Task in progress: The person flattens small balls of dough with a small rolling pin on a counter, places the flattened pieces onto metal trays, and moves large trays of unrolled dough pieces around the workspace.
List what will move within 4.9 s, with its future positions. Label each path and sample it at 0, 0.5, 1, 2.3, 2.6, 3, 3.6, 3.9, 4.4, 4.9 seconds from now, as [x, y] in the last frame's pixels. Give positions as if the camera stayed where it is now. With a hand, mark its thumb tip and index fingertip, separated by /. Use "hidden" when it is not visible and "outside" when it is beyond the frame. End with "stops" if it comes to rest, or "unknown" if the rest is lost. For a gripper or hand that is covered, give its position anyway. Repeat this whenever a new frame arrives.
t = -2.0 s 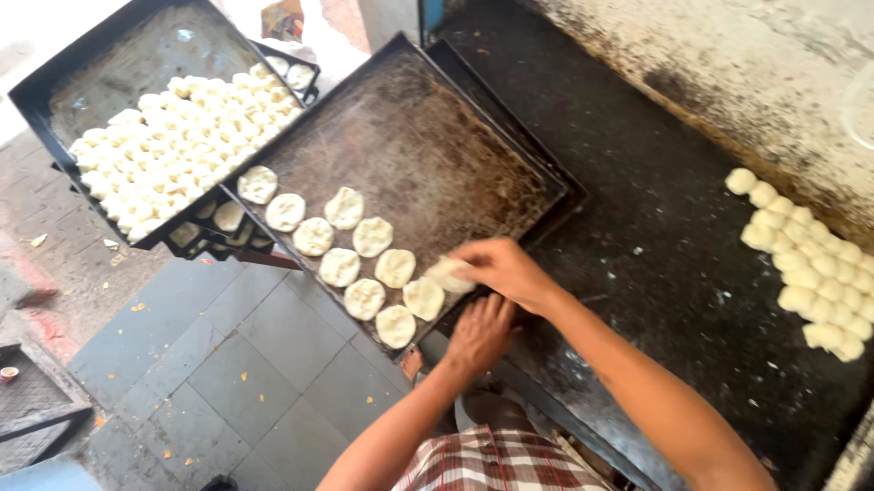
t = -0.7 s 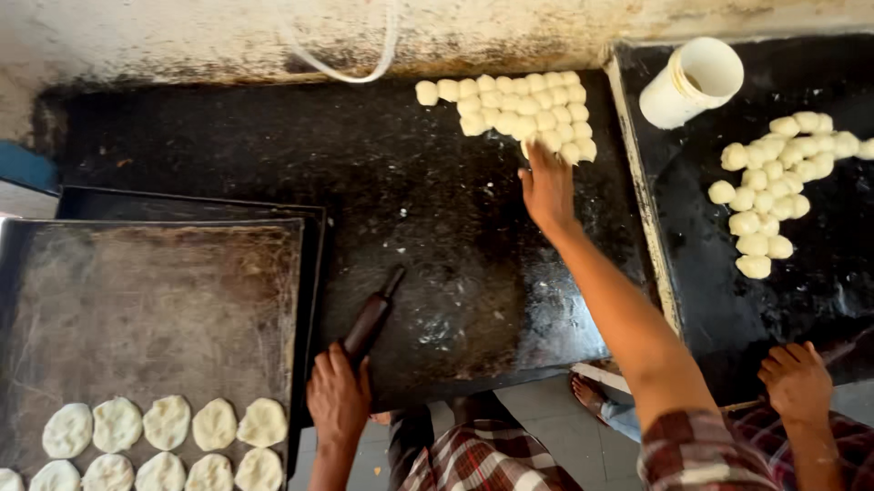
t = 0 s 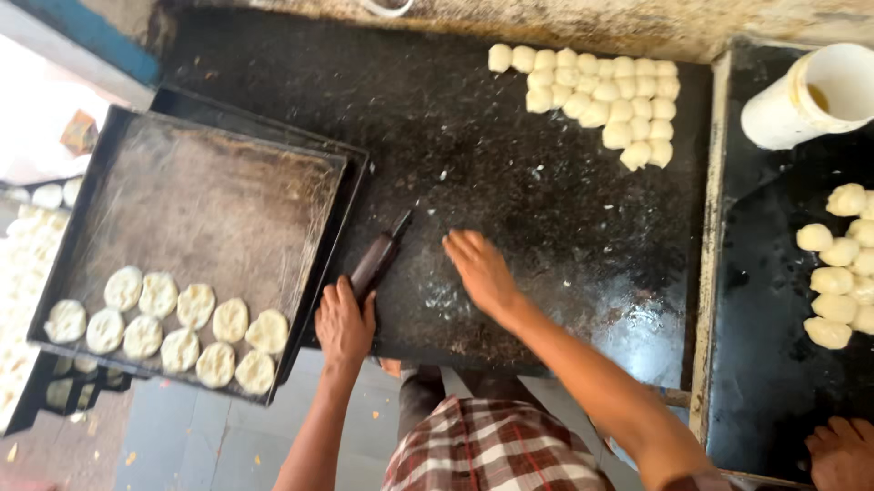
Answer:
dark wooden rolling pin: [374, 262] [381, 270] [406, 286] [389, 269] [400, 285] [382, 271] [381, 253] [380, 252] [416, 276] [378, 275]
small dough piece: [508, 219] [432, 286] [95, 266] stops
small dough piece: hidden hidden hidden hidden hidden [629, 125] [462, 257] [432, 262] [445, 273] [433, 267]
left hand: [372, 297]/[342, 280] [385, 294]/[352, 279] [399, 301]/[374, 265] [376, 304]/[370, 273] [382, 313]/[374, 282] [371, 297]/[347, 274] [378, 283]/[350, 264] [378, 283]/[349, 263] [411, 291]/[381, 269] [381, 297]/[352, 282]
right hand: [468, 266]/[448, 243] [415, 332]/[410, 282] [441, 249]/[435, 234] [138, 263]/[126, 267] [408, 220]/[418, 221] [615, 144]/[620, 121] [462, 283]/[463, 256] [441, 266]/[419, 257] [457, 238]/[452, 227] [440, 261]/[447, 243]

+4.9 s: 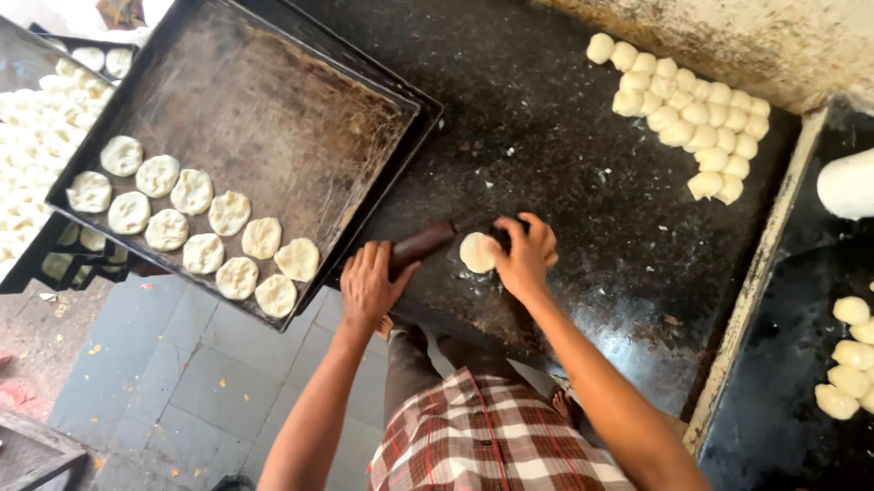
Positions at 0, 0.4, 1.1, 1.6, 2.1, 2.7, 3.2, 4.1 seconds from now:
dark wooden rolling pin: [419, 245] [429, 231] [418, 244] [423, 237] [420, 226] [463, 246] [420, 232] [428, 229]
small dough piece: [478, 252] [334, 242] [329, 227] stops
small dough piece: [703, 185] [703, 185] [703, 185] [520, 245] [503, 254] [480, 265] [476, 265] [296, 203]
left hand: [417, 269]/[391, 246] [401, 268]/[389, 253] [402, 271]/[382, 244] [415, 264]/[391, 239] [412, 259]/[388, 233] [459, 261]/[438, 223] [415, 255]/[388, 233] [412, 261]/[398, 240]
right hand: [486, 248]/[498, 232] [344, 239]/[346, 235] [597, 211]/[606, 208] [552, 257]/[548, 239] [485, 256]/[466, 226] [510, 213]/[509, 204] [468, 257]/[474, 247] [457, 195]/[461, 191]

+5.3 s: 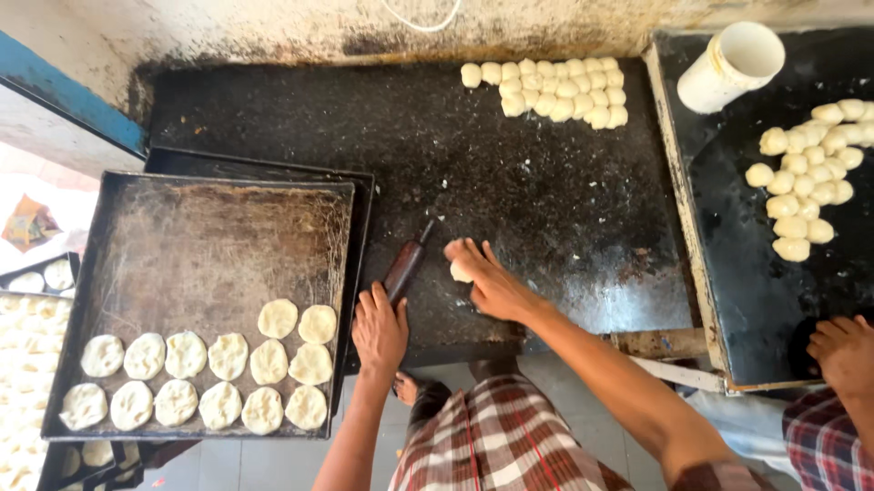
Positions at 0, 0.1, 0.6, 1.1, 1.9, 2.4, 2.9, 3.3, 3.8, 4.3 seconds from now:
dark wooden rolling pin: [402, 271] [400, 272] [456, 289] [398, 297] [414, 290] [410, 286] [413, 276] [415, 283] [416, 283] [448, 279]
small dough piece: [462, 270] [457, 268] [474, 296] [457, 297] [250, 313] stops
small dough piece: hidden hidden hidden hidden hidden [562, 102] [488, 235] [472, 277] [463, 277] [469, 285]
left hand: [403, 299]/[374, 283] [404, 303]/[375, 285] [454, 302]/[428, 275] [399, 320]/[368, 308] [411, 320]/[387, 297] [412, 304]/[383, 291] [415, 303]/[386, 289] [414, 310]/[386, 291] [417, 310]/[388, 292] [450, 294]/[417, 270]
right hand: [466, 284]/[444, 253] [451, 297]/[459, 245] [484, 243]/[481, 235] [454, 297]/[454, 288] [419, 240]/[404, 239] [555, 109]/[547, 97] [498, 240]/[491, 217] [480, 286]/[465, 252] [464, 290]/[461, 251] [469, 236]/[463, 230]

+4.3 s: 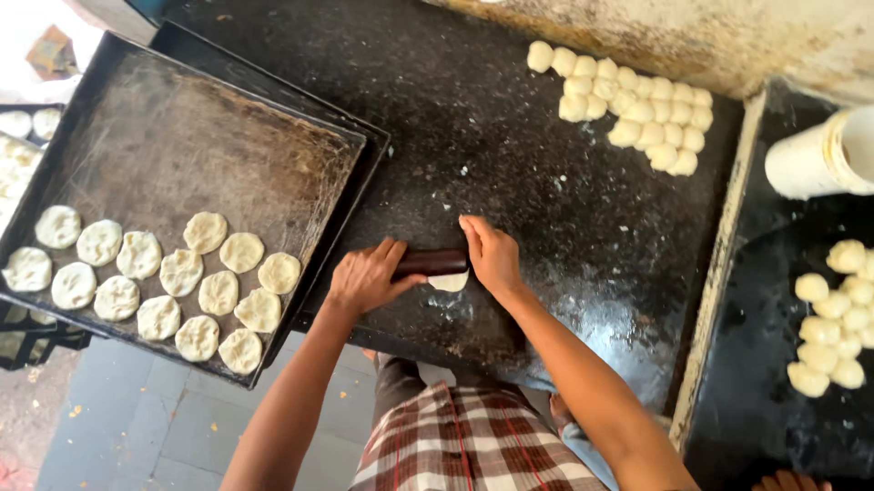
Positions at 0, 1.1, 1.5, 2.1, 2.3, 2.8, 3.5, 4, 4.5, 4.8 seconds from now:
dark wooden rolling pin: [429, 262] [424, 265] [418, 272] [402, 261] [406, 255] [408, 248] [459, 255] [389, 263] [419, 232] [415, 236]
small dough piece: [448, 276] [164, 198] [190, 204] stops
small dough piece: [624, 134] hidden hidden [654, 109] [567, 170] [482, 212] [473, 270] [455, 269] [123, 170] [146, 188]
left hand: [424, 278]/[399, 241] [388, 290]/[389, 265] [393, 291]/[387, 269] [394, 282]/[369, 257] [399, 279]/[374, 255] [401, 276]/[375, 251] [450, 272]/[434, 233] [388, 288]/[360, 273] [397, 282]/[386, 260] [398, 283]/[386, 260]
right hand: [466, 223]/[464, 214] [173, 204]/[159, 204] [184, 203]/[176, 192] [648, 122]/[652, 95] [580, 190]/[580, 168] [492, 236]/[477, 213] [495, 228]/[495, 222] [459, 267]/[458, 259] [136, 190]/[108, 186] [213, 149]/[192, 152]

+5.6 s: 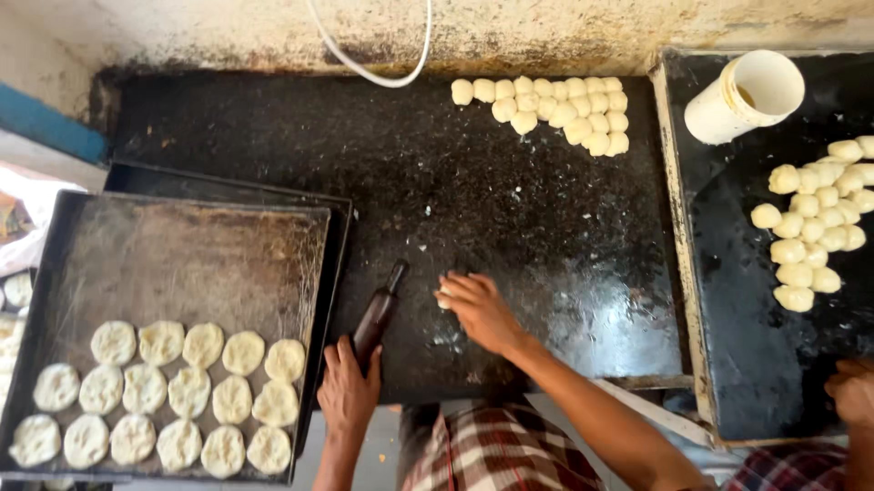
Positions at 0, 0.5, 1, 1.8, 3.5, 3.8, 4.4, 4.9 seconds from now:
dark wooden rolling pin: [373, 323] [378, 319] [411, 320] hidden hidden hidden [378, 316] [385, 308]
small dough piece: [445, 295] [436, 304] [426, 314] [370, 362] hidden hidden [54, 355] [54, 355]
small dough piece: hidden hidden hidden hidden hidden [475, 289] [428, 290] [438, 314]
left hand: [378, 349]/[345, 337] [382, 352]/[352, 335] [411, 343]/[381, 319] [378, 367]/[354, 353] unknown
right hand: [457, 287]/[448, 283] [436, 329]/[413, 301] [434, 270]/[432, 265] [358, 358]/[354, 356] [545, 332]/[543, 312] [466, 306]/[466, 293] [431, 314]/[423, 296] [424, 351]/[426, 319]

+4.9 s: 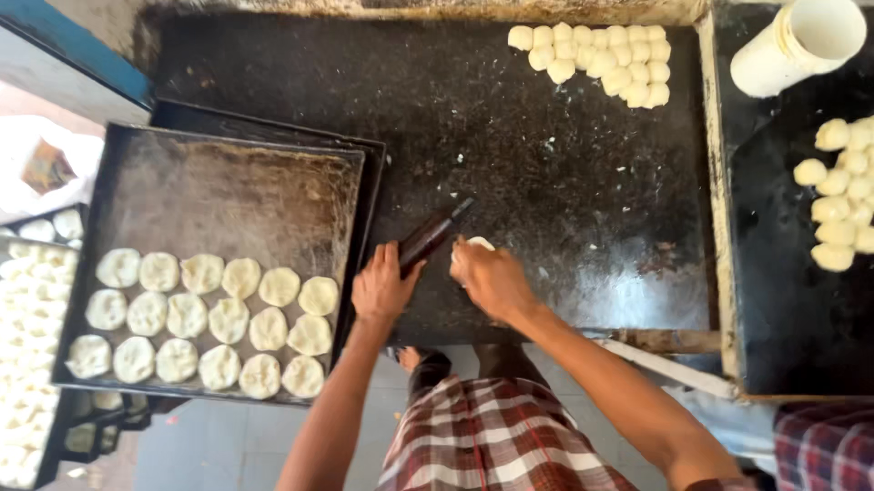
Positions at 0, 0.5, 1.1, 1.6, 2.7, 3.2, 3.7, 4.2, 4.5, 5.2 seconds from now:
dark wooden rolling pin: [425, 240] [462, 271] [442, 265] [428, 261] [409, 247] [415, 252] [458, 246] [395, 256] [393, 251] hidden
small dough piece: [478, 247] [477, 253] [325, 287] [120, 212] stops
small dough piece: hidden hidden hidden hidden [503, 219] [478, 256] [474, 242] [466, 254] [399, 293] [166, 203]
left hand: [425, 273]/[397, 253] [453, 288]/[430, 251] [406, 293]/[382, 274] [418, 289]/[409, 267] [412, 272]/[382, 258] [418, 277]/[388, 260] [457, 266]/[426, 239] [409, 281]/[375, 272] [398, 284]/[373, 274] [418, 292]/[397, 262]
right hand: [462, 281]/[467, 250] [495, 232]/[490, 219] [315, 277]/[313, 271] [158, 199]/[140, 200] [514, 247]/[495, 213] [478, 275]/[466, 229] [481, 204]/[477, 196] [468, 252]/[471, 235] [395, 284]/[386, 281] [364, 214]/[361, 212]

